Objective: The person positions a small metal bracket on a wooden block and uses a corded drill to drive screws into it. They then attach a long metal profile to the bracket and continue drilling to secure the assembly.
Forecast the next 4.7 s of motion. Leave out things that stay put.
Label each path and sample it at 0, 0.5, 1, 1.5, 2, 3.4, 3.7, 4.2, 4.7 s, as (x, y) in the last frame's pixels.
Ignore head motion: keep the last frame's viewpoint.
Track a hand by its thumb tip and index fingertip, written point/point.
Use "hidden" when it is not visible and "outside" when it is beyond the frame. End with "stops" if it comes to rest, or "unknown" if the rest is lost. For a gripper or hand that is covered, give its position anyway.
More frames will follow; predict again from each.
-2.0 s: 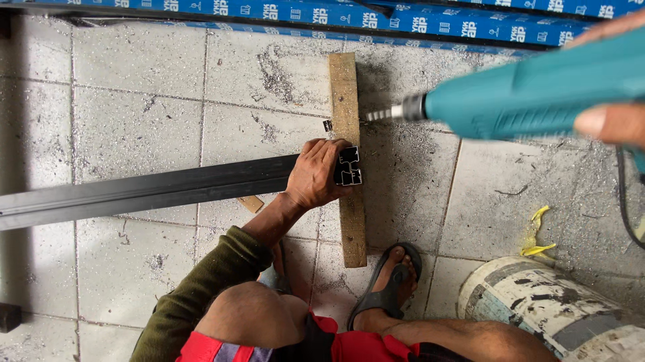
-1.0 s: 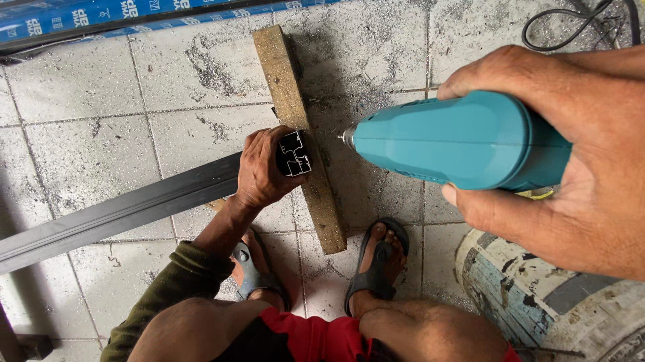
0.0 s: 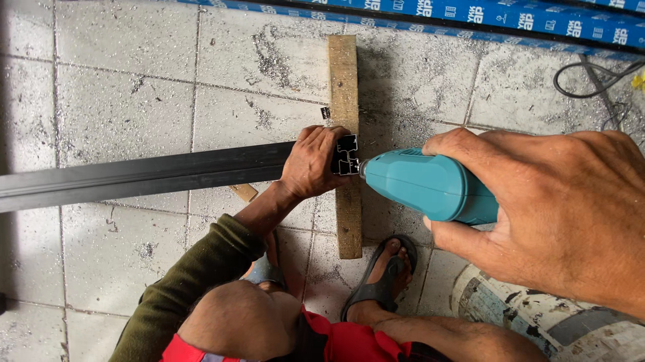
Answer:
teal corded drill: (428, 185) (404, 178) (384, 191) (373, 185) (376, 183) (499, 163) (581, 143) (589, 164) (528, 156)
long black metal profile: (161, 174) (148, 177) (148, 177) (146, 176) (149, 175) (168, 169) (188, 166) (202, 161) (172, 167)
right hand: (440, 225)/(437, 162) (414, 219)/(413, 154) (384, 233)/(393, 162) (377, 223)/(386, 160) (381, 230)/(387, 165) (498, 221)/(513, 129) (573, 186)/(602, 116) (582, 201)/(608, 137) (527, 190)/(544, 122)

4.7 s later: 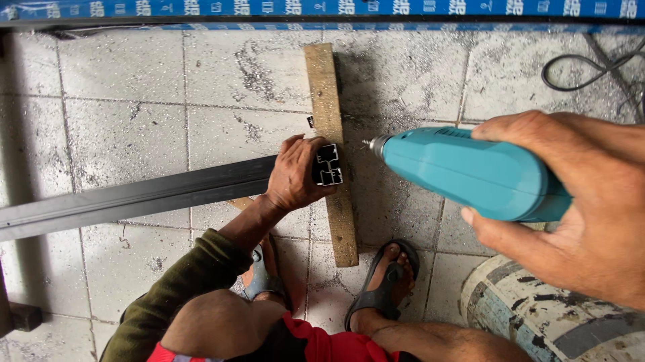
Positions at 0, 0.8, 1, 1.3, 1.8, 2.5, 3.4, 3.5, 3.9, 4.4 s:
teal corded drill: (469, 173) (391, 160) (435, 159) (470, 168) (401, 182) (296, 183) (270, 188) (273, 187) (284, 181) (288, 180)
long black metal profile: (151, 195) (138, 196) (153, 194) (160, 192) (148, 198) (130, 201) (129, 202) (129, 202) (134, 200) (135, 199)
small black metal bracket: (326, 166) (323, 165) (324, 165) (325, 165) (324, 166) (319, 171) (315, 175) stops
right hand: (471, 209)/(481, 137) (407, 204)/(412, 124) (440, 204)/(450, 121) (468, 202)/(479, 141) (413, 224)/(413, 148) (327, 220)/(326, 144) (300, 215)/(303, 156) (300, 215)/(303, 153) (312, 213)/(316, 152) (312, 212)/(321, 157)

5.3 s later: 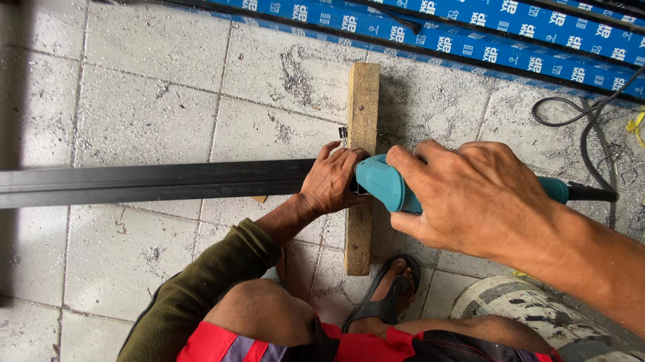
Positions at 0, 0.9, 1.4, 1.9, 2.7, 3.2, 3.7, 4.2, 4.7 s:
teal corded drill: (388, 183) (532, 159) (510, 184) (509, 175) stops
long black metal profile: (171, 182) (178, 185) (172, 193) (175, 185) (174, 165) (182, 164) (182, 160) (195, 162) (194, 158)
small black metal bracket: (357, 184) (368, 175) (366, 176) (367, 173) (406, 184) (376, 183) (368, 182) (367, 181) (361, 178)
left hand: (373, 201)/(368, 161) (373, 199)/(372, 162) (369, 206)/(368, 152) (308, 201)/(307, 160) (315, 168)/(306, 174) (317, 163)/(307, 172) (316, 152)/(305, 160) (345, 222)/(360, 147) (361, 207)/(366, 154)
right hand: (391, 218)/(404, 166) (543, 148)/(533, 150) (522, 170)/(528, 174) (378, 199)/(376, 144) (423, 169)/(399, 172) (390, 166)/(384, 174) (384, 160)/(370, 179) (391, 155)/(374, 173) (392, 185)/(395, 167)

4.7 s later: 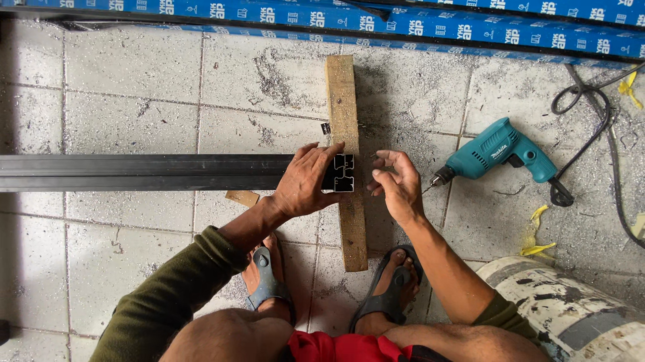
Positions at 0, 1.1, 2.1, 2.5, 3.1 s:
long black metal profile: (171, 172) (177, 169) (167, 175) (157, 177) (179, 175)
small black metal bracket: (343, 173) (341, 175) (352, 176) (383, 155) (352, 176)
left hand: (348, 203)/(344, 149) (344, 200)/(346, 150) (283, 169)/(254, 169) (285, 171)/(255, 175) (272, 168)/(251, 165)
right hand: (377, 177)/(378, 159) (365, 182)/(368, 166) (342, 193)/(361, 143) (368, 184)/(392, 136) (352, 204)/(363, 149)

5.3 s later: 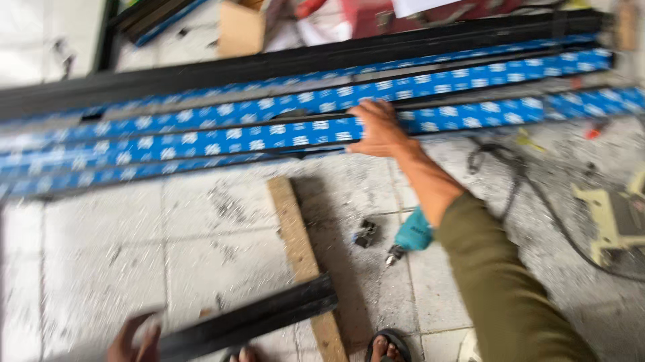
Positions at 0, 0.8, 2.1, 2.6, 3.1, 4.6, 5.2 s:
teal corded drill: (413, 233) (413, 233) (413, 233) (413, 233) (413, 233) (413, 233) (438, 224)
small black metal bracket: (366, 233) (366, 233) (366, 233) (366, 233) (385, 219) (338, 227) (318, 227)
long metal profile with blue film: (222, 143) (149, 265) (235, 244) (212, 246) (197, 253) (227, 232) (215, 226)
left hand: (156, 327)/(161, 319) (34, 297)/(88, 279) (66, 251)/(23, 299) (282, 260)/(272, 218) (270, 272)/(260, 216) (351, 243)/(345, 200) (332, 239)/(326, 196)
right hand: (349, 156)/(350, 117) (317, 252)/(295, 200) (392, 249)/(388, 206) (405, 240)/(402, 201) (385, 242)/(392, 208) (452, 210)/(465, 196) (443, 209)/(451, 203)

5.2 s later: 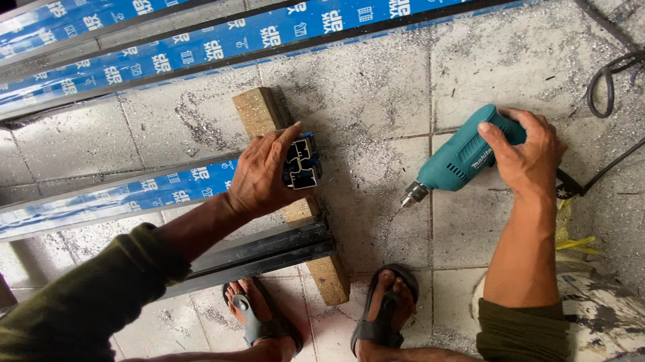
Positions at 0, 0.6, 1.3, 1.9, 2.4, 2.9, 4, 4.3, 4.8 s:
teal corded drill: (474, 151) (470, 150) (470, 151) (464, 154) (627, 89) hidden (463, 115) (465, 115) (464, 101)
small black metal bracket: (301, 164) (282, 163) (285, 164) (284, 167) (280, 169) (279, 171) (308, 258) (300, 258) (268, 174)
long metal profile with blue film: (136, 196) (128, 194) (135, 192) (120, 202) (101, 208) (100, 210) (123, 213) (123, 213) (100, 216)
left hand: (316, 185)/(299, 131) (303, 188)/(274, 128) (304, 187)/(276, 134) (305, 189)/(280, 141) (304, 193)/(283, 151) (300, 191)/(280, 152) (327, 275)/(310, 240) (321, 271)/(301, 229) (293, 195)/(274, 153)
right hand: (485, 130)/(501, 116) (488, 129)/(501, 115) (487, 130)/(499, 121) (462, 132)/(490, 140) outside/(616, 71) unknown

